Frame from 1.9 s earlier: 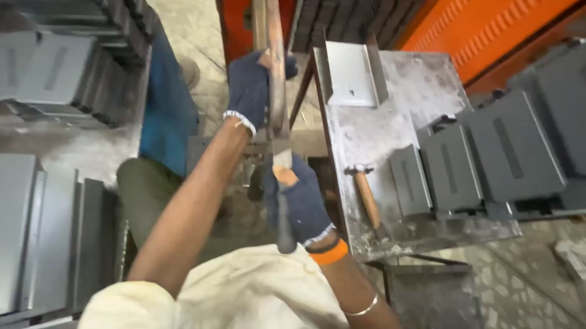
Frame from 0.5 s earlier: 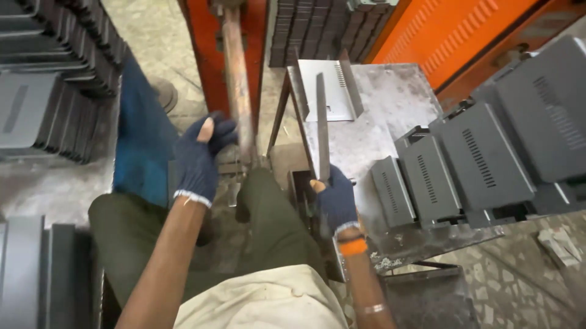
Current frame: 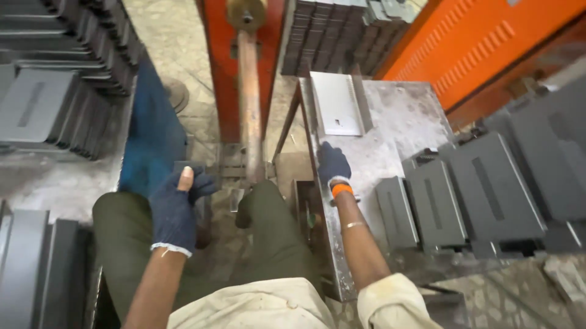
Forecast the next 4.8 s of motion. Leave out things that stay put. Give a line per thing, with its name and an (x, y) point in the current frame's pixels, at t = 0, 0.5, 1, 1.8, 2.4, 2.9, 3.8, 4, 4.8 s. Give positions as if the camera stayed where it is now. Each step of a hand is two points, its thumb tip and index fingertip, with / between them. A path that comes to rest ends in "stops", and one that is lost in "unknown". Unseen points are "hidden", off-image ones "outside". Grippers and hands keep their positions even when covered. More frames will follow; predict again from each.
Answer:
flat metal file with black handle: (319, 126) (309, 143) (309, 143) (309, 143) (309, 143) (309, 143) hidden hidden hidden
grey sheet-metal chassis with holes: (23, 270) outside outside (137, 163) (137, 132) (406, 147) (279, 168) (283, 169) (280, 137)
small grey vented panel: (32, 105) (32, 105) (32, 105) (25, 90) (139, 233) (152, 209) (231, 197) (234, 196) (226, 166)
left hand: (200, 168)/(204, 171) (13, 287)/outside outside (6, 86)/outside (129, 217)/(146, 209) (152, 204)/(191, 190) (218, 192)/(238, 196) (220, 184)/(242, 192) (267, 222)/(215, 155)
right hand: (318, 156)/(324, 144) (209, 233)/(201, 228) (36, 234)/outside (183, 210)/(202, 183) (185, 223)/(237, 183) (399, 197)/(389, 167) (290, 212)/(282, 196) (290, 203)/(296, 192) (292, 167)/(293, 163)

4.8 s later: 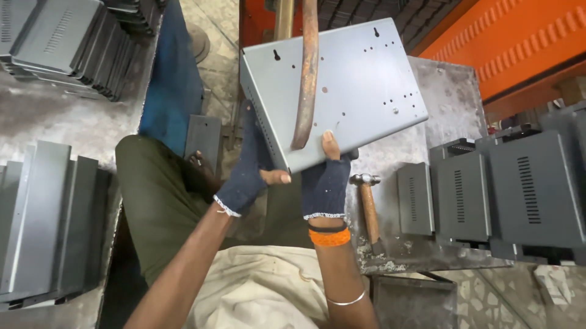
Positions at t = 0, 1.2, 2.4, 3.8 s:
grey sheet-metal chassis with holes: (334, 93) (355, 70) (344, 98) (356, 88)
small grey vented panel: (260, 119) (271, 96) (313, 168) (319, 168)
left hand: (296, 183)/(248, 106) (304, 159)/(262, 80) (268, 122)/(277, 95) (286, 123)/(290, 101)
right hand: (331, 130)/(331, 126) (340, 113)/(349, 107) (376, 130)/(367, 125) (385, 132)/(386, 122)

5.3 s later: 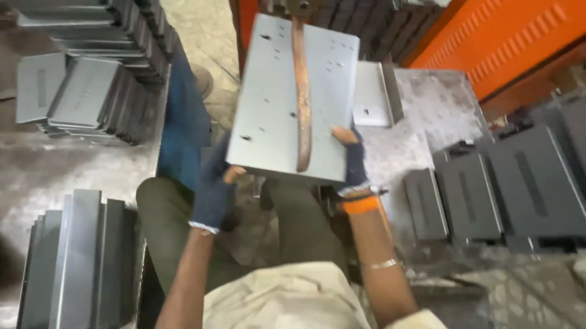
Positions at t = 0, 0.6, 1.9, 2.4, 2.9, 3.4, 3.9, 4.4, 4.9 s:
grey sheet-metal chassis with holes: (295, 99) (273, 92) (355, 146) (354, 145) (352, 148) (350, 134) (348, 169) (271, 206) (216, 130)
small grey vented panel: (284, 177) (260, 171) (284, 157) (284, 159) (286, 160) (282, 146) (275, 179) (324, 217) (303, 167)
left hand: (249, 166)/(232, 133) (226, 163)/(209, 135) (295, 165)/(284, 120) (293, 167)/(282, 124) (292, 169)/(282, 124) (284, 150)/(278, 114) (221, 141)/(260, 122) (263, 178)/(244, 217) (267, 124)/(254, 128)
right hand: (339, 127)/(316, 127) (315, 128)/(307, 115) (331, 119)/(344, 136) (331, 119)/(345, 136) (362, 170)/(350, 148) (340, 120)/(344, 124) (326, 142)/(343, 164) (373, 172)/(370, 165) (291, 175)/(308, 128)

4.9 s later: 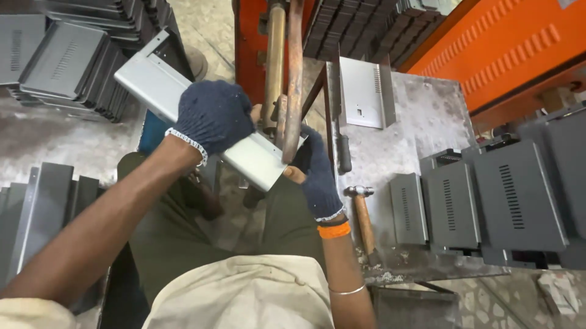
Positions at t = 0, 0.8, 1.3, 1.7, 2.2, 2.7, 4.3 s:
ball-peen hammer with wooden handle: (363, 216) (363, 216) (363, 216) (363, 216) (369, 225) (357, 246) (353, 213)
grey sheet-metal chassis with holes: (201, 114) (206, 117) (215, 101) (216, 107) (204, 170) (215, 205) outside
small grey vented panel: (288, 164) (296, 161) (301, 142) (299, 153) (298, 186) (300, 190) outside
left hand: (256, 115)/(242, 117) (257, 114)/(245, 119) (268, 97)/(251, 101) (259, 105)/(249, 108) (249, 151)/(231, 170) (249, 166)/(239, 190) outside
right hand: (275, 171)/(298, 124) (279, 181)/(297, 135) (332, 124)/(303, 113) (322, 139)/(302, 128) (348, 187)/(367, 182) (349, 244)/(351, 236) outside

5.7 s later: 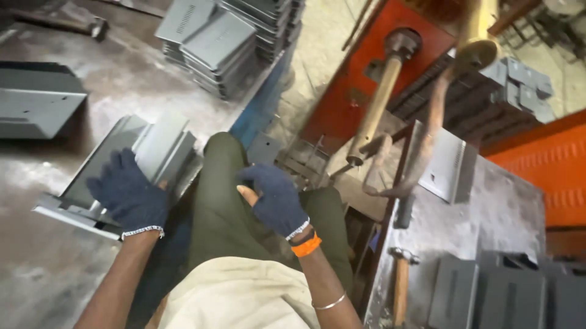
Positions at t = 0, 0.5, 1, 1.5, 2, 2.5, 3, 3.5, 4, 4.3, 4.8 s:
grey sheet-metal chassis with holes: (146, 164) (183, 104) (305, 104) (331, 80) outside (426, 221) (421, 226) (431, 223) (456, 199) stops
small grey vented panel: (218, 39) (218, 39) (218, 39) (201, 75) (276, 180) (312, 212) (331, 212) (334, 211) (354, 175) (357, 175) (361, 177)
left hand: (166, 183)/(134, 149) (187, 152)/(202, 114) (193, 74)/(202, 53) (189, 35)/(180, 35) (282, 123)/(297, 125) (335, 165)/(348, 180) (342, 152)/(340, 172) (348, 193)/(350, 176) (375, 239)/(366, 170) (378, 241)/(372, 170) (380, 238)/(370, 164)
right hand: (238, 188)/(241, 176) (219, 156)/(220, 114) (293, 145)/(329, 142) (303, 129)/(345, 126) outside/(573, 281) (425, 250)/(414, 242) (395, 259)/(395, 244) (402, 265)/(398, 250) (426, 221)/(427, 218) (428, 216)/(430, 217) (429, 222)/(429, 218)

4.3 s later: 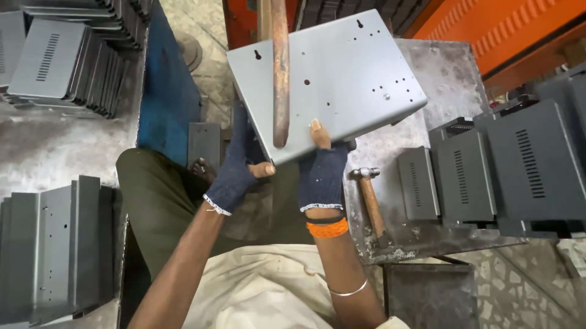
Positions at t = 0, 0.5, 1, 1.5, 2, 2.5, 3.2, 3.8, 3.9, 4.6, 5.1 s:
grey sheet-metal chassis with holes: (327, 85) (331, 83) (331, 82) (336, 83) (314, 99) (331, 89) (339, 82) (332, 71) (334, 70) (311, 64) (280, 68)
small grey vented panel: (247, 111) (255, 110) (257, 110) (260, 107) (285, 167) (310, 167) (313, 165) (329, 155) (332, 154) (308, 149) (275, 154)
left hand: (284, 171)/(245, 100) (288, 166)/(242, 95) (292, 167)/(244, 93) (292, 170)/(246, 93) (236, 127)/(241, 99) (254, 129)/(272, 117) (258, 121)/(272, 111) (299, 148)/(275, 109) (299, 149)/(274, 108) (270, 150)/(242, 108) (239, 151)/(218, 116)
right hand: (316, 119)/(324, 119) (327, 123)/(328, 119) (327, 126)/(333, 121) (331, 125)/(334, 118) (354, 136)/(351, 129) (373, 133)/(362, 123) (372, 128)/(368, 116) (381, 101)/(375, 98) (381, 101)/(375, 98) (356, 101)/(349, 96) (333, 105)/(327, 95)

